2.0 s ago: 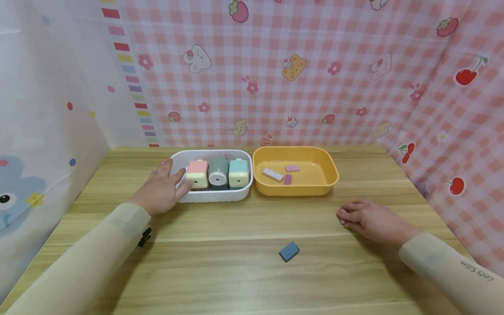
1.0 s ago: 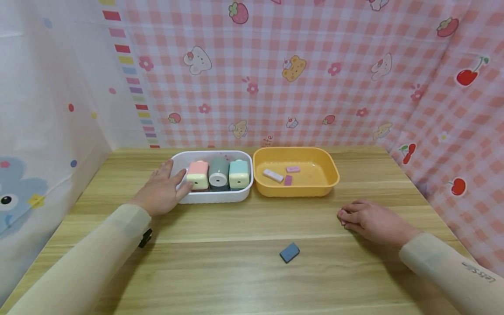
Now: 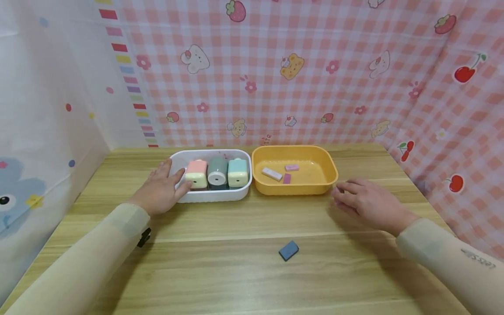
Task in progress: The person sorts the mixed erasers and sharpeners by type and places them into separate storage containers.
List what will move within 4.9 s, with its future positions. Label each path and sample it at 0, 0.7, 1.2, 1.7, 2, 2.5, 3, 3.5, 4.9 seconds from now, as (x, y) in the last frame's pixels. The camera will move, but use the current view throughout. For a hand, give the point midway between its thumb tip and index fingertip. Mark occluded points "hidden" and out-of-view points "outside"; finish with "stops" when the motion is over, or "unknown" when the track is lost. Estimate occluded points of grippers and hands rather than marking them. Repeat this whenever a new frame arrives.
dark pink eraser: hidden (324, 175) (312, 168) (304, 167) (303, 167) (302, 168) (310, 177) stops
right hand: (327, 197) (316, 183) (306, 176) (300, 174) (299, 173) (298, 173) (297, 173) (298, 173) (286, 232)

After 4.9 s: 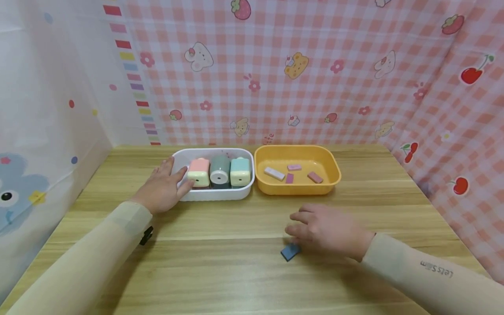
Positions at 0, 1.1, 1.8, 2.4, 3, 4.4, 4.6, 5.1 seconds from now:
dark blue eraser: (291, 251) (286, 252) (289, 241) (286, 224) (287, 205) (297, 164) stops
right hand: (288, 232) (281, 251) (283, 249) (281, 231) (283, 209) (292, 170) stops

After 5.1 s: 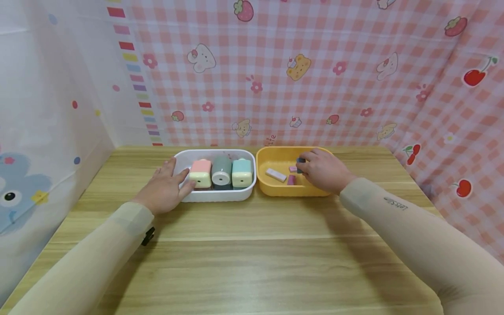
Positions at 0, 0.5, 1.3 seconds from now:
dark blue eraser: (301, 165) (301, 166) (303, 179)

